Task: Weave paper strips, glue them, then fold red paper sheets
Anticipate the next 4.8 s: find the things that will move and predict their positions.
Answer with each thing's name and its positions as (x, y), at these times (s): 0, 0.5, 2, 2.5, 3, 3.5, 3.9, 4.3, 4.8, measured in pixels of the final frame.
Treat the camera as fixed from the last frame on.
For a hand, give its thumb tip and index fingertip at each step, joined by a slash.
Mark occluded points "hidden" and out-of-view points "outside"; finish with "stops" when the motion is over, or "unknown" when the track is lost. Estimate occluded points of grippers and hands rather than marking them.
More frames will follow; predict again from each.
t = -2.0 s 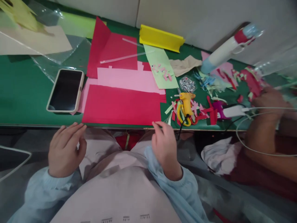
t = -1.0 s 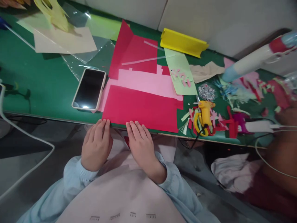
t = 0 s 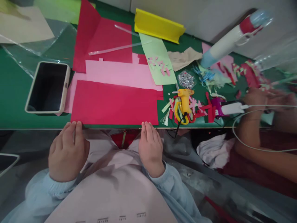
red paper sheet with folded edge: (115, 104) (116, 105) (116, 104) (115, 104) (115, 107) (103, 117) (115, 136) (119, 123) (122, 131)
left hand: (85, 139)/(80, 120) (82, 141)/(80, 122) (91, 141)/(77, 123) (81, 130)/(79, 115) (81, 128)/(79, 125) (55, 116)/(47, 114) (64, 111)/(64, 106) (80, 115)/(81, 114) (80, 120)/(83, 115)
right hand: (145, 134)/(142, 124) (154, 135)/(151, 123) (153, 138)/(150, 124) (138, 127)/(136, 118) (126, 124)/(130, 125) (147, 109)/(145, 106) (145, 119)/(142, 114) (141, 112)/(142, 111) (135, 111)/(134, 107)

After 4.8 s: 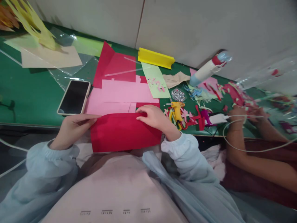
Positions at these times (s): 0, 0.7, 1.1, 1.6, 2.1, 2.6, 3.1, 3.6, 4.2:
red paper sheet with folded edge: (126, 132) (120, 131) (116, 131) (115, 133) (113, 136) (112, 139) (110, 135) (110, 130) (109, 134)
left hand: (97, 120)/(99, 118) (103, 120)/(107, 115) (108, 124)/(106, 121) (109, 129)/(108, 127) (104, 126)/(101, 127) (109, 128)/(107, 131) (100, 121)/(96, 124) (94, 118)/(91, 119) (85, 119)/(82, 118)
right hand: (138, 117)/(136, 115) (123, 120)/(119, 122) (124, 127)/(120, 127) (116, 128)/(117, 129) (117, 129)/(118, 132) (114, 130)/(114, 133) (122, 128)/(122, 131) (122, 139)/(119, 131) (122, 132)/(121, 127)

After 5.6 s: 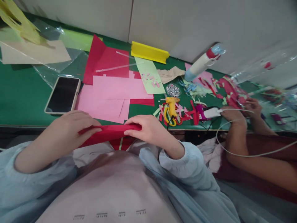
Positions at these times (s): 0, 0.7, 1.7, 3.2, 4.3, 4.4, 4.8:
red paper sheet with folded edge: (110, 133) (112, 141) (105, 140) (110, 134) (117, 135) (117, 135) (116, 145)
left hand: (96, 126)/(99, 128) (110, 128)/(111, 131) (101, 125)/(101, 129) (101, 127)/(100, 126) (112, 128)/(112, 131) (111, 129)/(111, 132) (117, 130)/(118, 133)
right hand: (124, 132)/(125, 127) (117, 129)/(116, 130) (120, 126)/(119, 128) (126, 130)/(128, 131) (127, 131)/(127, 127) (128, 131)/(128, 128) (125, 129)/(124, 131)

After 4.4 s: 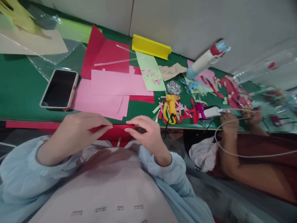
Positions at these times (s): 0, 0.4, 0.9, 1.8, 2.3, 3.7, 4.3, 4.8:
red paper sheet with folded edge: (114, 132) (113, 141) (118, 140) (115, 135) (111, 132) (120, 85) (121, 99) (121, 99)
left hand: (108, 125)/(108, 128) (115, 127)/(116, 130) (122, 122)/(120, 125) (104, 125)/(103, 128) (108, 121)/(109, 124) (85, 89)/(92, 85) (104, 126)/(108, 112) (115, 127)/(118, 113)
right hand: (126, 128)/(126, 125) (123, 126)/(122, 128) (128, 119)/(127, 121) (146, 119)/(144, 120) (127, 119)/(127, 122) (149, 87)/(143, 88) (129, 118)/(126, 113) (119, 126)/(120, 114)

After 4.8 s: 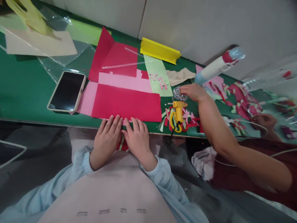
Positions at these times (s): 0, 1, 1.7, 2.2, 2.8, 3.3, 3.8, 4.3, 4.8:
red paper sheet with folded edge: (127, 104) (127, 104) (128, 105) (128, 104) (128, 104) (128, 104) (128, 105) (126, 110) (125, 110)
left hand: (120, 132)/(124, 118) (135, 132)/(137, 118) (103, 129)/(104, 115) (115, 130)/(120, 119) (105, 129)/(107, 116) (101, 125)/(103, 116) (105, 120)/(108, 116) (103, 121)/(100, 122) unknown
right hand: (124, 131)/(126, 119) (149, 129)/(155, 120) (148, 129)/(153, 120) (118, 130)/(121, 118) (145, 129)/(147, 121) (155, 125)/(157, 122) (138, 120)/(138, 120) (138, 119)/(139, 121) (124, 120)/(129, 121)

